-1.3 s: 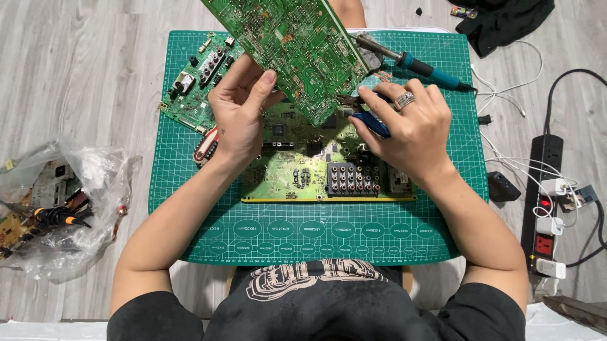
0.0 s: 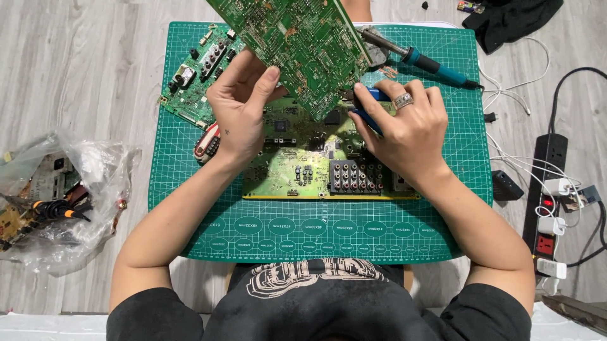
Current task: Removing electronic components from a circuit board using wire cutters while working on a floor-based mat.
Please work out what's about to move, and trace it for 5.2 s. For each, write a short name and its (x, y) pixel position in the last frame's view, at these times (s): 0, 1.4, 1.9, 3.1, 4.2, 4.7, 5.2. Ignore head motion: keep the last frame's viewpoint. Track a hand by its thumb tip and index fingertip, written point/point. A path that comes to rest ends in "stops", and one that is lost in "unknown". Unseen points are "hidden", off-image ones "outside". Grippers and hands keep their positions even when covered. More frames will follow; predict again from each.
long green circuit board: (283, 27) (345, 67) (360, 75) (372, 58) (366, 56) (361, 61) (355, 78)
blue-handled wire cutters: (367, 105) (427, 62) (434, 57) (433, 62) (424, 82) (437, 83) (473, 49)
left hand: (272, 73)/(264, 53) (305, 102)/(302, 67) (311, 112)/(312, 77) (287, 80)/(277, 57) (344, 150)/(301, 59) (325, 130)/(286, 44) (315, 137)/(316, 54)
right hand: (357, 105)/(360, 83) (417, 65)/(425, 36) (410, 78)/(416, 47) (411, 75)/(426, 56) (390, 95)/(410, 82) (406, 95)/(428, 67) (457, 53)/(473, 22)

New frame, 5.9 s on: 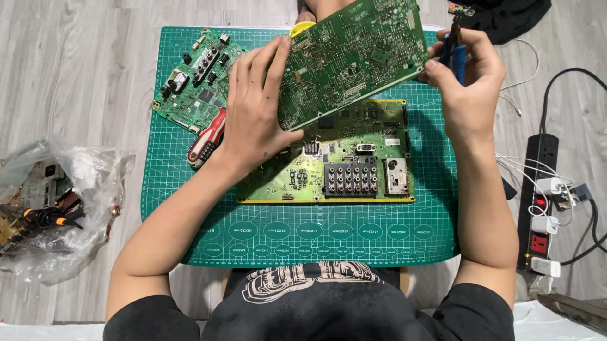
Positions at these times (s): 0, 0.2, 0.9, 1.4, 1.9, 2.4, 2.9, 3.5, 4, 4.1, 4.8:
long green circuit board: (340, 68) (337, 68) (294, 91) (288, 97) (287, 98) (285, 99) (282, 98) (281, 96) (284, 94) (284, 95) (285, 100)
blue-handled wire cutters: (452, 52) (450, 49) (406, 72) (403, 77) (397, 78) (396, 80) (397, 79) (399, 81) (406, 76) (404, 78) (400, 81)
left hand: (303, 125)/(288, 41) (299, 127)/(288, 38) (313, 129)/(285, 41) (308, 136)/(305, 54) (308, 138)/(313, 59) (304, 132)/(315, 59) (302, 129)/(318, 59) (299, 134)/(321, 63) (306, 128)/(321, 58) (305, 129)/(323, 60) (304, 134)/(324, 64)
right hand: (432, 63)/(443, 36) (429, 70)/(438, 37) (387, 91)/(391, 63) (391, 78)/(401, 45) (376, 74)/(397, 45) (378, 74)/(396, 48) (381, 73)/(394, 48) (383, 79)/(388, 57) (389, 74)/(395, 54) (390, 73)/(394, 54) (391, 76)/(392, 58)

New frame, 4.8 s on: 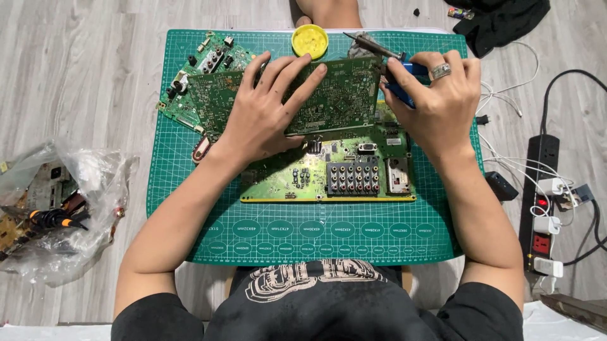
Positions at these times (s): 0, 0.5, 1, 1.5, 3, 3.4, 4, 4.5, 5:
blue-handled wire cutters: (400, 81) (405, 79) (397, 76) (396, 75) (393, 81) (401, 80) (397, 84) (399, 100) (405, 78)
left hand: (305, 134)/(324, 64) (305, 132)/(318, 59) (301, 113)/(322, 61) (308, 128)/(320, 63) (313, 139)/(320, 62) (313, 140)/(315, 60) (308, 135)/(315, 60) (307, 132)/(317, 59) (307, 129)/(322, 63)
right hand: (391, 75)/(392, 58) (388, 74)/(396, 54) (380, 73)/(390, 55) (378, 68)/(390, 52) (380, 73)/(389, 53) (380, 79)/(387, 56) (377, 81)/(387, 60) (377, 93)/(381, 76) (388, 72)/(395, 52)

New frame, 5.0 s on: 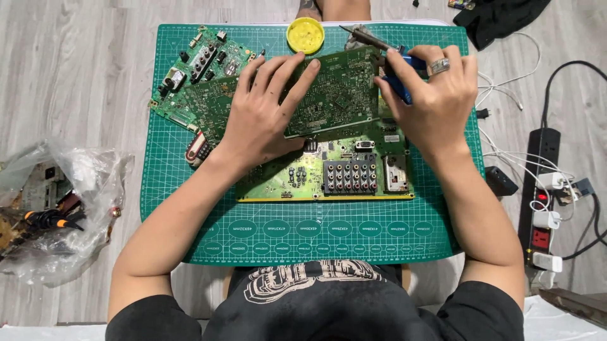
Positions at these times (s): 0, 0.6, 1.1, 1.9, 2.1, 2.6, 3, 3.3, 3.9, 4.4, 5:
long green circuit board: (283, 99) (282, 97) (284, 96) (280, 96) (282, 96) (281, 98) (282, 96) (288, 95) (295, 96) (285, 94) (281, 89)
blue-handled wire cutters: (400, 76) (396, 75) (399, 77) (399, 73) (399, 74) (396, 76) (402, 77) (407, 75) (415, 74) (417, 77) (418, 85)
left hand: (302, 127)/(316, 60) (302, 134)/(319, 67) (302, 134)/(320, 65) (298, 126)/(330, 80) (300, 127)/(327, 77) (301, 128)/(323, 74) (304, 131)/(315, 62) (306, 132)/(317, 61) (306, 131)/(316, 62) (305, 121)/(326, 72) (301, 96)/(329, 75)
right hand: (383, 69)/(390, 49) (379, 67)/(388, 51) (377, 74)/(386, 55) (382, 65)/(389, 50) (382, 65)/(390, 50) (380, 69)/(388, 53) (379, 73)/(390, 51) (383, 71)/(396, 50) (392, 73)/(403, 49) (395, 78)/(403, 50) (398, 89)/(402, 64)

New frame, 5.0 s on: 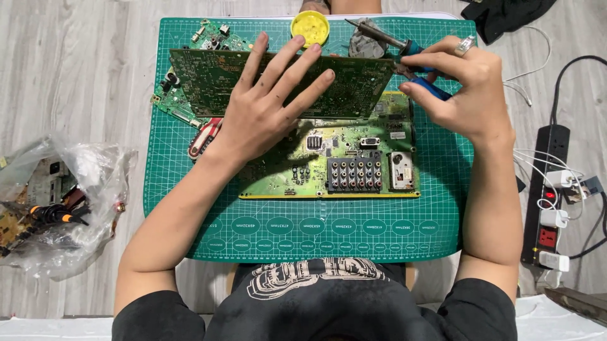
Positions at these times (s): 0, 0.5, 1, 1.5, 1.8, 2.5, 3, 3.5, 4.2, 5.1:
long green circuit board: (283, 84) (300, 30) (313, 7) (326, 5) (332, 4) (325, 8) (317, 7) (301, 1) (313, 2) (317, 3)
blue-handled wire cutters: (424, 80) (417, 72) (386, 77) (386, 82) (386, 83) (383, 87) (384, 91) (395, 75) (408, 73) (413, 73)
left hand: (304, 91)/(332, 70) (271, 55)/(250, 32) (290, 92)/(290, 55) (307, 98)/(299, 57) (312, 106)/(299, 59) (310, 101)/(283, 51) (304, 97)/(276, 45) (291, 85)/(259, 33) (295, 89)/(267, 35) (297, 89)/(272, 36)
right hand: (403, 84)/(407, 57) (409, 65)/(399, 57) (398, 65)/(384, 60) (404, 67)/(382, 62) (403, 70)/(386, 64) (396, 77)/(383, 68) (393, 75)/(380, 66) (393, 77)/(389, 58) (398, 75)/(395, 57) (392, 76)/(392, 58)

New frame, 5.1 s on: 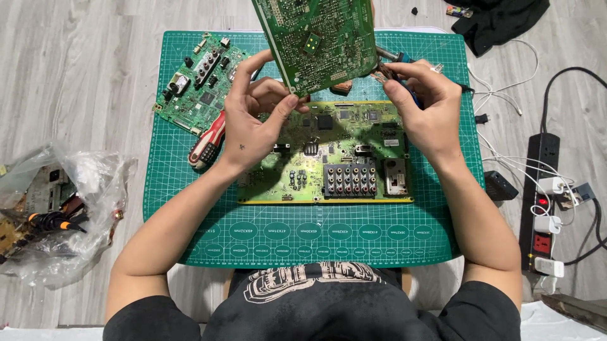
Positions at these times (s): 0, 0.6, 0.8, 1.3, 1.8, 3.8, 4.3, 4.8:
long green circuit board: (315, 19) (315, 23) (314, 22) (311, 18) (307, 19) outside outside outside
blue-handled wire cutters: (405, 84) (402, 84) (400, 83) (395, 85) (399, 81) (358, 127) (358, 127) (348, 127)
left hand: (296, 99)/(273, 49) (295, 98)/(271, 47) (295, 97)/(271, 47) (296, 100)/(277, 52) (294, 99)/(278, 54) (259, 70)/(222, 21) (270, 69)/(243, 15) (274, 78)/(250, 24)

